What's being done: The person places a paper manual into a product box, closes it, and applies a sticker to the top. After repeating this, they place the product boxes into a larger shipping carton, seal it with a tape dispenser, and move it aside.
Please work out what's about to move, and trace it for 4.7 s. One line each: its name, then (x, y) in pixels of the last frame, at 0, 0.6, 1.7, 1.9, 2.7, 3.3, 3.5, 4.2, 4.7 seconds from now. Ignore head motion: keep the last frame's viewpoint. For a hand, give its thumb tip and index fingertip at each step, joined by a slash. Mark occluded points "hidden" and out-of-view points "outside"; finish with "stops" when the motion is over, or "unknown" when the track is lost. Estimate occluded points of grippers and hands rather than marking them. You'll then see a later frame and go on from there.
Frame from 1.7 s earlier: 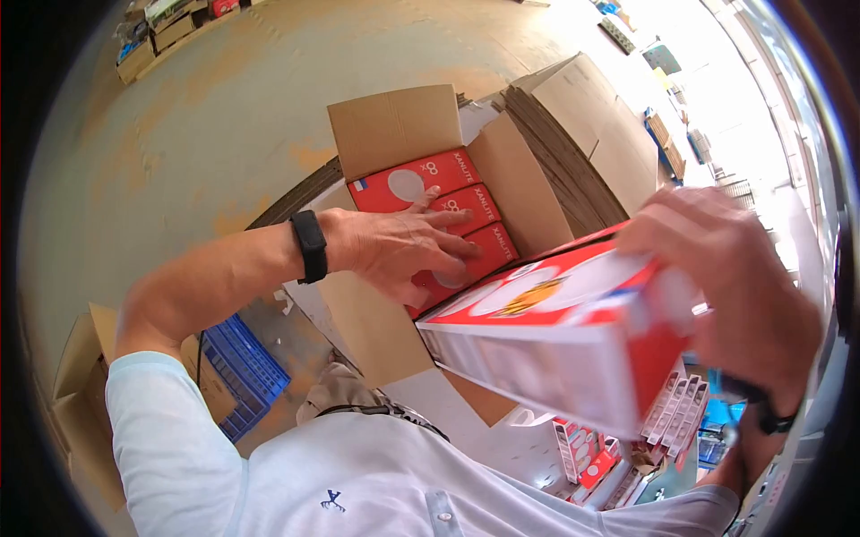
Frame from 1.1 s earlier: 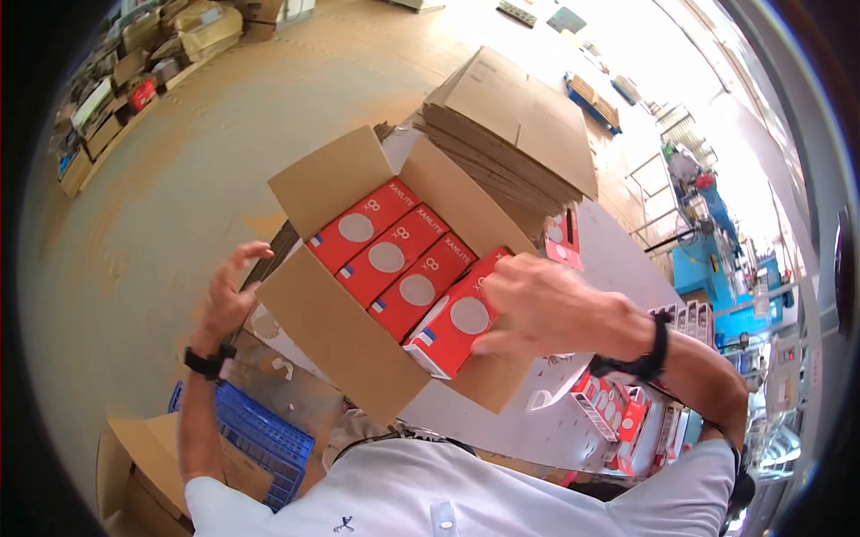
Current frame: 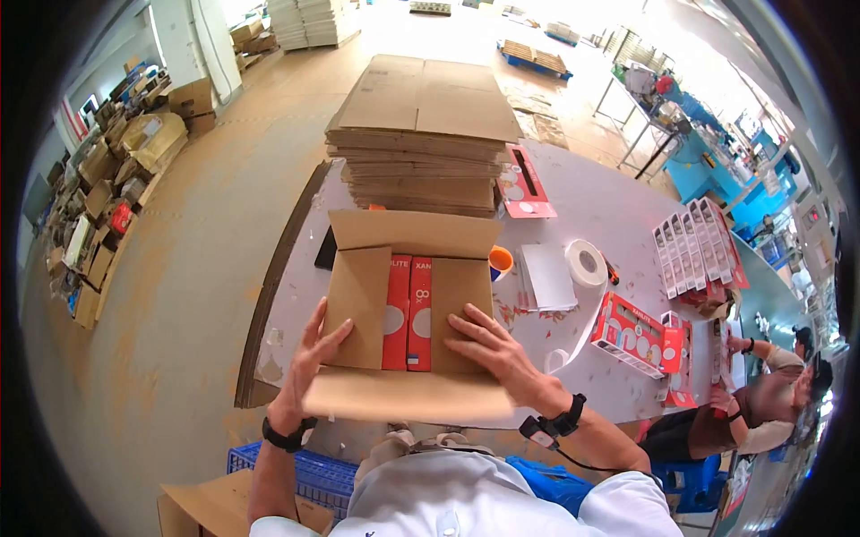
small brown cardboard carton: (410, 315) (419, 297) (395, 311) (393, 316) (381, 318) (382, 327) stops
blue and orange tape dispenser: (499, 262) (499, 262) (499, 262) (488, 252) (386, 290) (382, 301) (385, 301) (358, 302) (335, 300)
left hand: (352, 371)/(342, 319) (370, 335)/(356, 307) (339, 292)/(324, 253) (342, 291)/(325, 258) (326, 292)/(322, 262) (314, 282)/(312, 266) (343, 285)/(356, 294) (318, 281)/(321, 288) (305, 291)/(309, 300)
right hand: (462, 388)/(451, 340) (470, 255)/(476, 204) (491, 288)/(503, 265) (487, 269)/(497, 246) (413, 323)/(407, 267) (407, 326)/(388, 279) (413, 331)/(389, 282) (397, 333)/(360, 282) (360, 321)/(340, 278)

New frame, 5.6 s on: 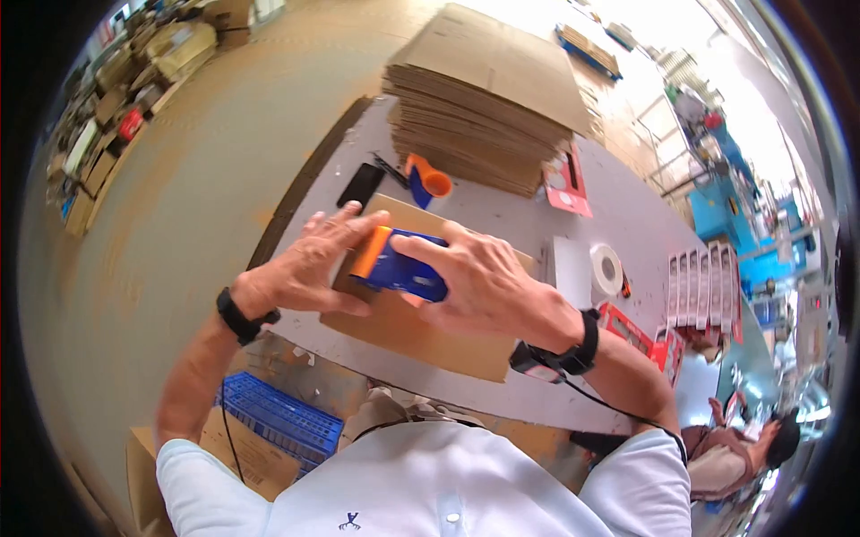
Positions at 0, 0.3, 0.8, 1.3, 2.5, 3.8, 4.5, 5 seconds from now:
small brown cardboard carton: (427, 293) (437, 291) (466, 294) (463, 294) (409, 290) outside outside outside
blue and orange tape dispenser: (400, 264) (534, 316) (532, 331) (545, 342) hidden hidden (483, 304) (483, 304)
left hand: (363, 313)/(377, 216) (366, 310)/(380, 212) (495, 377)/(545, 313) (491, 382)/(531, 335) (346, 253)/(347, 244) unknown
right hand: (421, 296)/(403, 244) (555, 347)/(537, 298) (557, 361)/(561, 321) (577, 367)/(575, 332) (531, 253)/(511, 246) (217, 524)/(199, 481) (158, 531)/(176, 524) (152, 534)/(163, 529)

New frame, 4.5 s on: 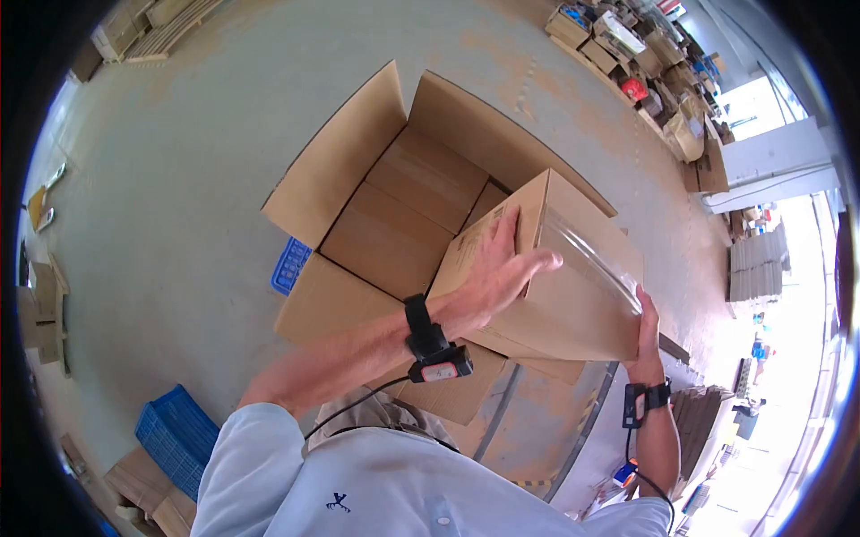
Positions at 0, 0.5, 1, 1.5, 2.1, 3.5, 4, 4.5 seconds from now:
small brown cardboard carton: (544, 275) (565, 262) (562, 260) (533, 286) (510, 290) (461, 276) (461, 276) hidden
large brown shipping carton: (417, 235) (417, 235) (417, 235) (417, 235) (417, 235) (454, 240) (448, 247) (456, 231)
left hand: (557, 263)/(521, 211) (556, 218)/(540, 205) (539, 226)/(533, 196) (488, 289)/(486, 227) (396, 285)/(398, 271) (377, 255)/(391, 233) (298, 286)/(329, 256) (371, 226)/(342, 194)
right hand: (642, 288)/(611, 295) (634, 263)/(614, 271) (618, 271)/(599, 267) (565, 325)/(585, 287) (524, 356)/(534, 332) (493, 301)/(505, 278) (486, 282)/(493, 270) (568, 195)/(577, 182)

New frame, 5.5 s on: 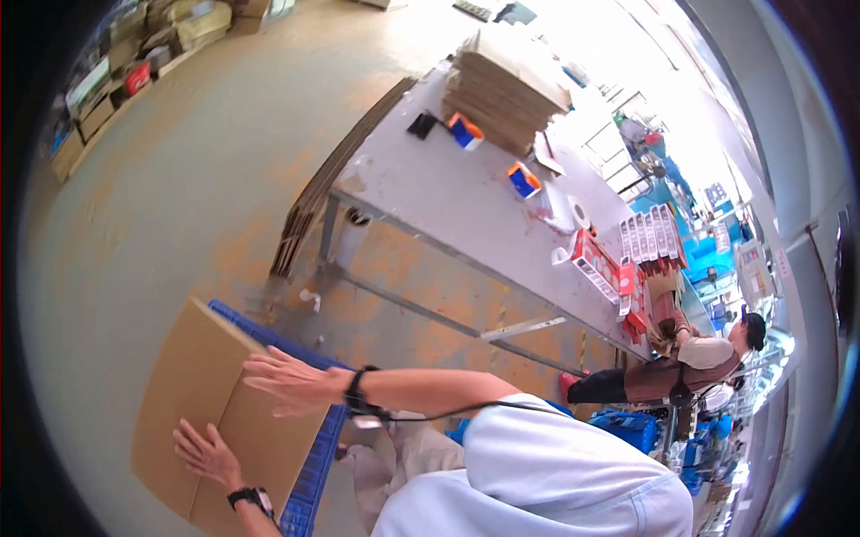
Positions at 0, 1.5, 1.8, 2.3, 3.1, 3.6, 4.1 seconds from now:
blue and orange tape dispenser: (523, 180) (339, 337) (212, 495) (182, 532) (186, 507) (186, 515) (185, 522)
large brown shipping carton: (231, 409) (215, 450) (206, 465) (205, 475) (193, 487) stops
left hand: (205, 430)/(180, 422) (210, 429)/(186, 430) (182, 505)/(167, 503) (187, 511)/(173, 507) (187, 501)/(193, 500) (188, 501)/(192, 500) (193, 517)/(195, 514)
right hand: (282, 413)/(253, 376) (371, 310)/(363, 304) (253, 468)/(218, 440) (202, 496)/(175, 505) (214, 475)/(184, 487) (213, 479)/(183, 493) (209, 493)/(183, 499)

